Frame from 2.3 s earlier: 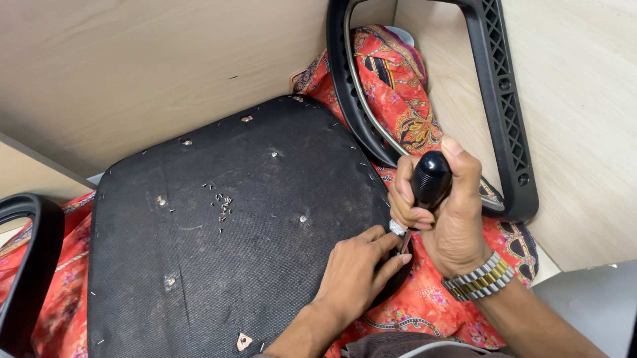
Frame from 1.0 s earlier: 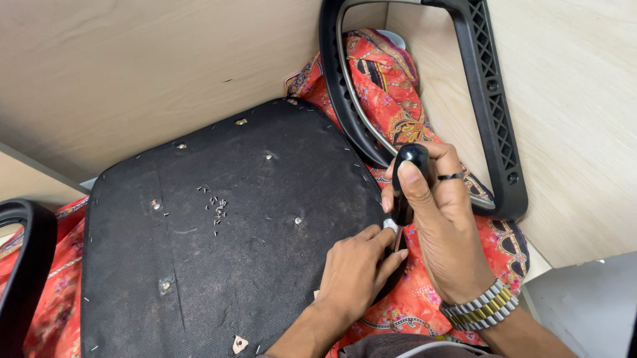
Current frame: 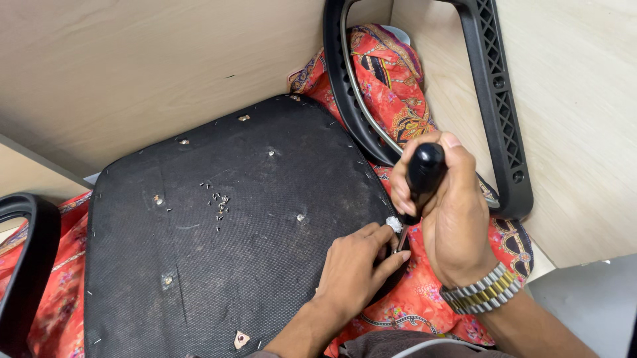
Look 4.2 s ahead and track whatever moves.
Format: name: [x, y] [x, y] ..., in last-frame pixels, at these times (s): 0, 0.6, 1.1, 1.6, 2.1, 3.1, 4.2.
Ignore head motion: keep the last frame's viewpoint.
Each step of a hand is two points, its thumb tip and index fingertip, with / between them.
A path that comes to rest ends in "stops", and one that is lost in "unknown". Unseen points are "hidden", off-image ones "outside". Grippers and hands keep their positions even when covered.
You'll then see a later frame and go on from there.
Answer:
black-handled screwdriver: [420, 185] [407, 192] [430, 187] [407, 188] [399, 222] [420, 196] [426, 198]
right hand: [460, 135]/[413, 161] [412, 163]/[392, 169] [452, 125]/[422, 188] [433, 157]/[383, 169] [402, 166]/[385, 240] [441, 154]/[412, 168] [454, 132]/[411, 198]

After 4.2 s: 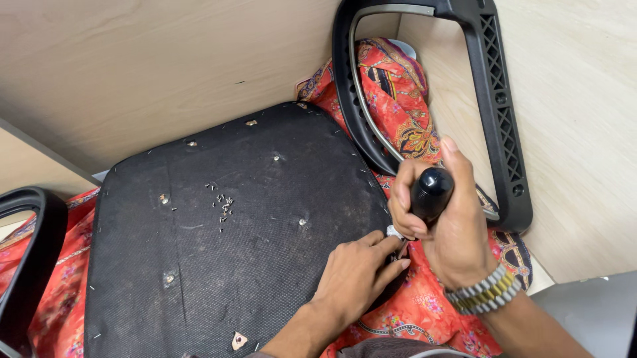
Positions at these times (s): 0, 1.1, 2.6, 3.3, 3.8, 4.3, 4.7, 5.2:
black-handled screwdriver: [427, 203] [418, 194] [440, 205] [433, 213] [422, 206] [424, 200] [442, 197] [433, 193]
right hand: [455, 141]/[412, 203] [453, 157]/[408, 176] [479, 143]/[412, 208] [444, 157]/[423, 226] [455, 163]/[402, 187] [458, 157]/[417, 175] [461, 128]/[434, 191] [465, 150]/[422, 180]

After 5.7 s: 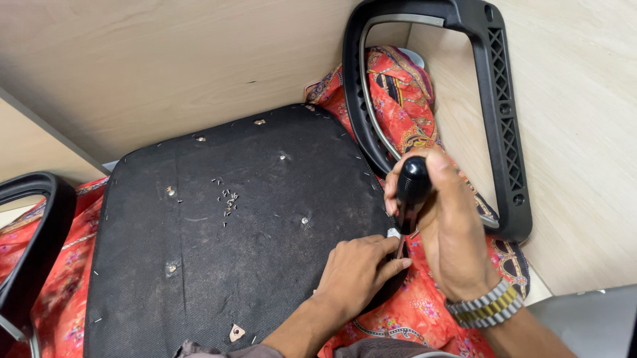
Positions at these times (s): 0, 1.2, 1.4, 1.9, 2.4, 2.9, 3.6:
black-handled screwdriver: [410, 195] [411, 200] [403, 202] [422, 195] [417, 186] [411, 191] [423, 203]
right hand: [443, 156]/[404, 175] [424, 137]/[396, 206] [417, 155]/[397, 180] [458, 128]/[410, 186] [456, 140]/[409, 170] [442, 148]/[397, 158] [478, 148]/[414, 182]

